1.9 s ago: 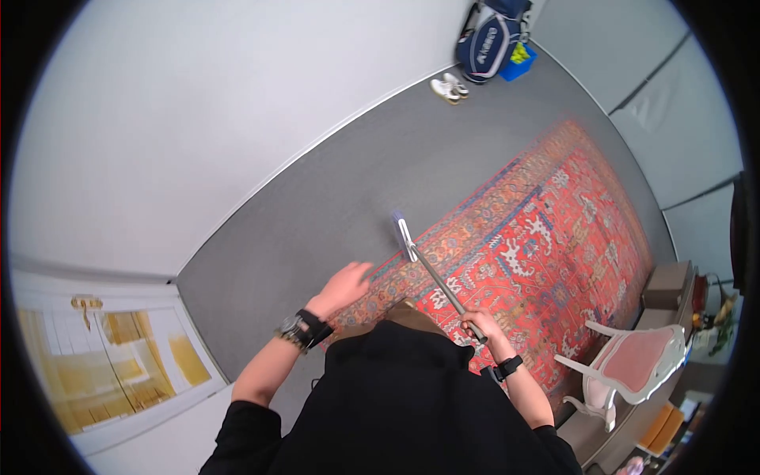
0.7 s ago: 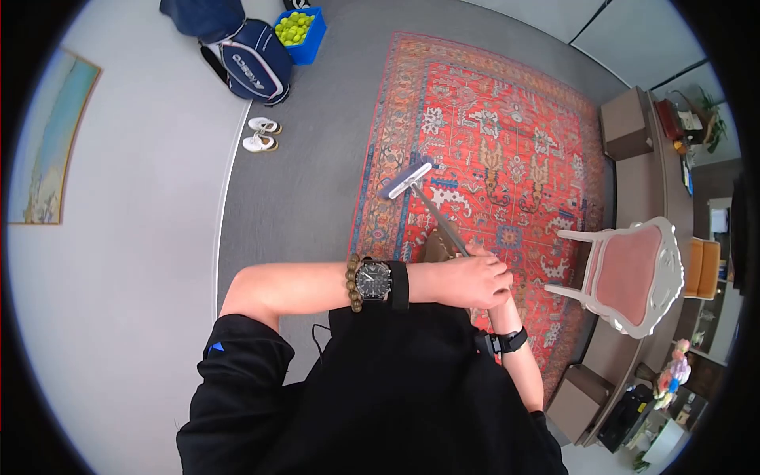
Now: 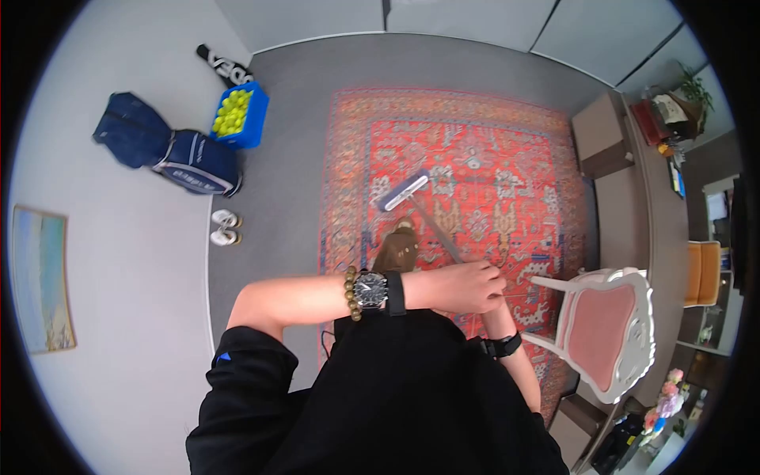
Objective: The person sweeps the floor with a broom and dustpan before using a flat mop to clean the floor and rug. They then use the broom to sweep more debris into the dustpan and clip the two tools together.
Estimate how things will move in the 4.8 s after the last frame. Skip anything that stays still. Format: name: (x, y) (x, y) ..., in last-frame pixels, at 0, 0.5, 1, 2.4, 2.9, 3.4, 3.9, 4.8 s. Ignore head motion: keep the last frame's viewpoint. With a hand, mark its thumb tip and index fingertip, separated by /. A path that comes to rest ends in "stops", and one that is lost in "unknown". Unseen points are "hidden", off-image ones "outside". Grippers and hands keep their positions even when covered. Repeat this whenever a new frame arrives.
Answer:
broom with white head and metal handle: (429, 221) (508, 74) (580, 56) (601, 83) (588, 63) (567, 45) (583, 54) (521, 29)
left hand: (484, 302)/(492, 299) (538, 123)/(548, 122) (590, 79)/(592, 80) (609, 73)/(605, 72) (599, 57)/(596, 54) (589, 49)/(587, 48) (589, 38)/(588, 40) (506, 25)/(504, 25)
right hand: (447, 265)/(430, 255) (521, 106)/(507, 105) (582, 65)/(572, 64) (588, 92)/(589, 93) (580, 71)/(581, 71) (565, 57)/(566, 58) (577, 74)/(578, 75) (534, 36)/(539, 35)

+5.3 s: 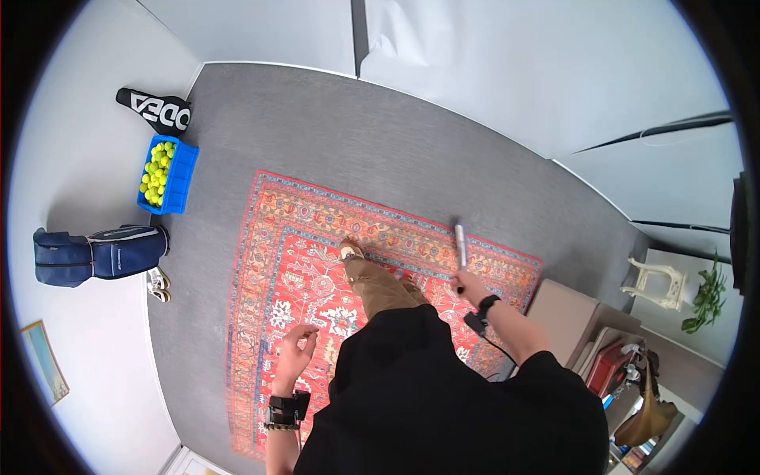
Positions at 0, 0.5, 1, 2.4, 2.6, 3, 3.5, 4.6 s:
broom with white head and metal handle: (462, 255) (366, 214) (405, 257) (292, 187) (354, 209) (380, 243) (306, 216) (221, 219)
left hand: (315, 335)/(315, 330) (247, 308)/(249, 304) (236, 316)/(238, 311) (241, 319)/(243, 313) (239, 318)/(242, 311) (244, 322)/(247, 317) (223, 334)/(225, 327) (149, 308)/(152, 305)
right hand: (453, 272)/(457, 276) (398, 242)/(398, 246) (407, 267)/(410, 273) (312, 226)/(322, 228) (368, 247)/(378, 250) (376, 268)/(379, 273) (342, 255)/(351, 256) (227, 242)/(226, 245)

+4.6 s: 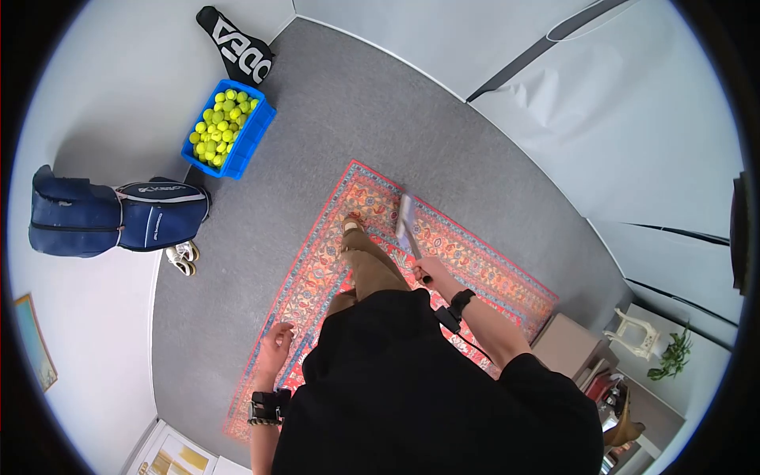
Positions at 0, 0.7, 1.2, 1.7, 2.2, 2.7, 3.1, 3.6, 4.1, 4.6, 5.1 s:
broom with white head and metal handle: (410, 237) (378, 207) (367, 185) (306, 200) (332, 220) (327, 254) (330, 310) (320, 342) (276, 390) (297, 372) (275, 388)
left hand: (289, 334)/(291, 330) (246, 290)/(249, 287) (240, 286)/(244, 282) (240, 296)/(243, 291) (234, 306)/(237, 301) (283, 374)/(285, 369) (309, 416)/(310, 412) (309, 429)/(302, 422) (307, 440)/(301, 434) (311, 436)/(306, 430) (314, 439)/(310, 434)
right hand: (415, 264)/(417, 268) (384, 226)/(388, 229) (387, 225)/(392, 223) (346, 243)/(350, 235) (342, 252)/(343, 254) (363, 295)/(364, 287) (341, 338)/(343, 340) (354, 360)/(354, 356) (308, 396)/(307, 390) (322, 385)/(322, 385) (302, 389)/(301, 383)

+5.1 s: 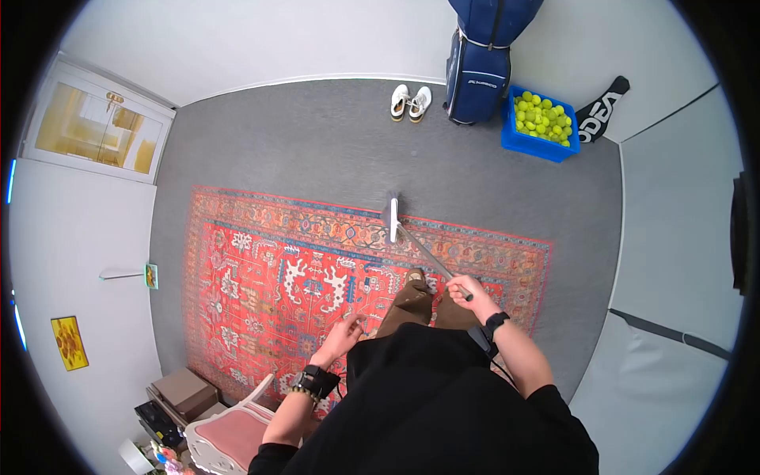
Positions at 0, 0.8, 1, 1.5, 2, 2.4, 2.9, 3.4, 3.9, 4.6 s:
broom with white head and metal handle: (423, 248) (573, 336) (575, 359) (560, 378) (612, 342) (630, 259) (640, 218) (617, 197) (632, 187) (634, 177)
left hand: (359, 327)/(362, 319) (457, 297)/(460, 290) (523, 279)/(526, 273) (585, 256)/(586, 256) (602, 207)/(604, 202) (606, 201)/(605, 190) (604, 202)/(600, 191) (589, 216)/(583, 207) (578, 240)/(573, 229) (584, 230)/(578, 222)
right hand: (449, 283)/(453, 279) (558, 361)/(559, 365) (565, 377)/(565, 381) (559, 390)/(560, 392) (610, 348)/(609, 352) (622, 258)/(623, 261) (641, 238)/(644, 241) (622, 226)/(623, 227) (629, 209)/(631, 210) (637, 209)/(638, 208)

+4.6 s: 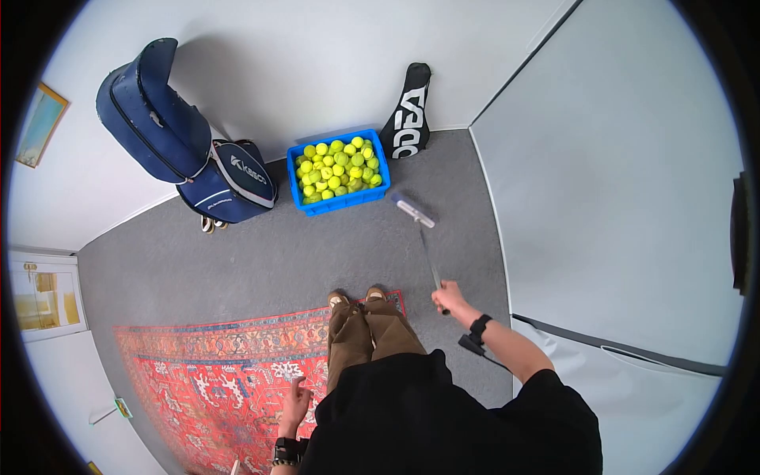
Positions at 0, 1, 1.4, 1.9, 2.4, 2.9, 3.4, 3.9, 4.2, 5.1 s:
broom with white head and metal handle: (426, 247) (414, 232) (378, 258) (346, 282) (337, 263) (329, 311) (268, 314) (260, 331) (211, 347) (223, 282)
left hand: (307, 391)/(304, 379) (304, 380)/(301, 368) (306, 387)/(302, 376) (309, 397)/(306, 386) (304, 401)/(301, 391) (259, 420)/(256, 410) (261, 448)/(258, 441) (212, 435)/(210, 428) (198, 435)/(196, 428) (187, 434)/(187, 429)
right hand: (435, 296)/(436, 296) (437, 278)/(438, 276) (417, 302)/(419, 300) (379, 317)/(382, 316) (370, 306)/(371, 301) (369, 352)/(371, 350) (296, 344)/(296, 342) (280, 364)/(281, 364) (231, 369)/(231, 370) (229, 306)/(229, 308)

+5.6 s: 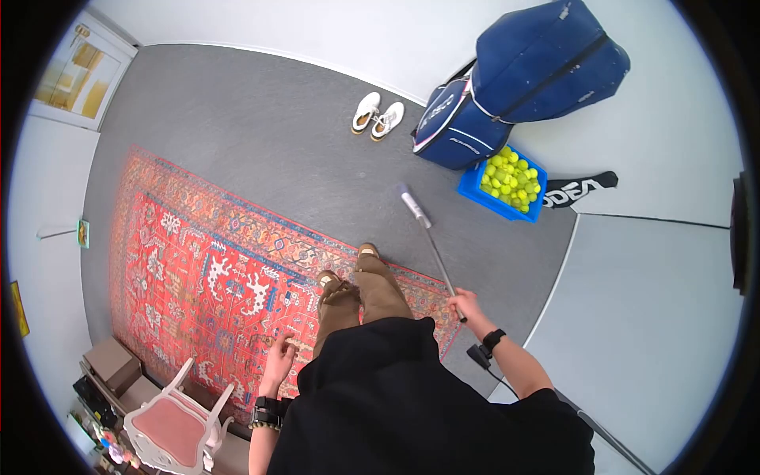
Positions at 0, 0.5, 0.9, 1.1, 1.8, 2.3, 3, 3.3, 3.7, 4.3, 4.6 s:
broom with white head and metal handle: (433, 246) (398, 253) (400, 199) (365, 234) (457, 276) (404, 284) (270, 216) (228, 211) (192, 177) (159, 167) (146, 174)
left hand: (291, 347)/(292, 336) (290, 365)/(290, 355) (292, 382)/(291, 371) (292, 396)/(290, 385) (282, 353)/(282, 340) (228, 345)/(228, 334) (161, 331)/(160, 322) (138, 319)/(138, 310) (112, 280)/(113, 271) (103, 269)/(105, 260) (97, 243)/(100, 235)
right hand: (450, 301)/(449, 297) (421, 297)/(418, 291) (406, 247)/(406, 246) (390, 278)/(389, 276) (464, 311)/(469, 311) (409, 300)/(415, 302) (287, 246)/(288, 245) (235, 224)/(234, 224) (202, 190)/(204, 188) (166, 196)/(177, 192) (141, 236)/(157, 226)

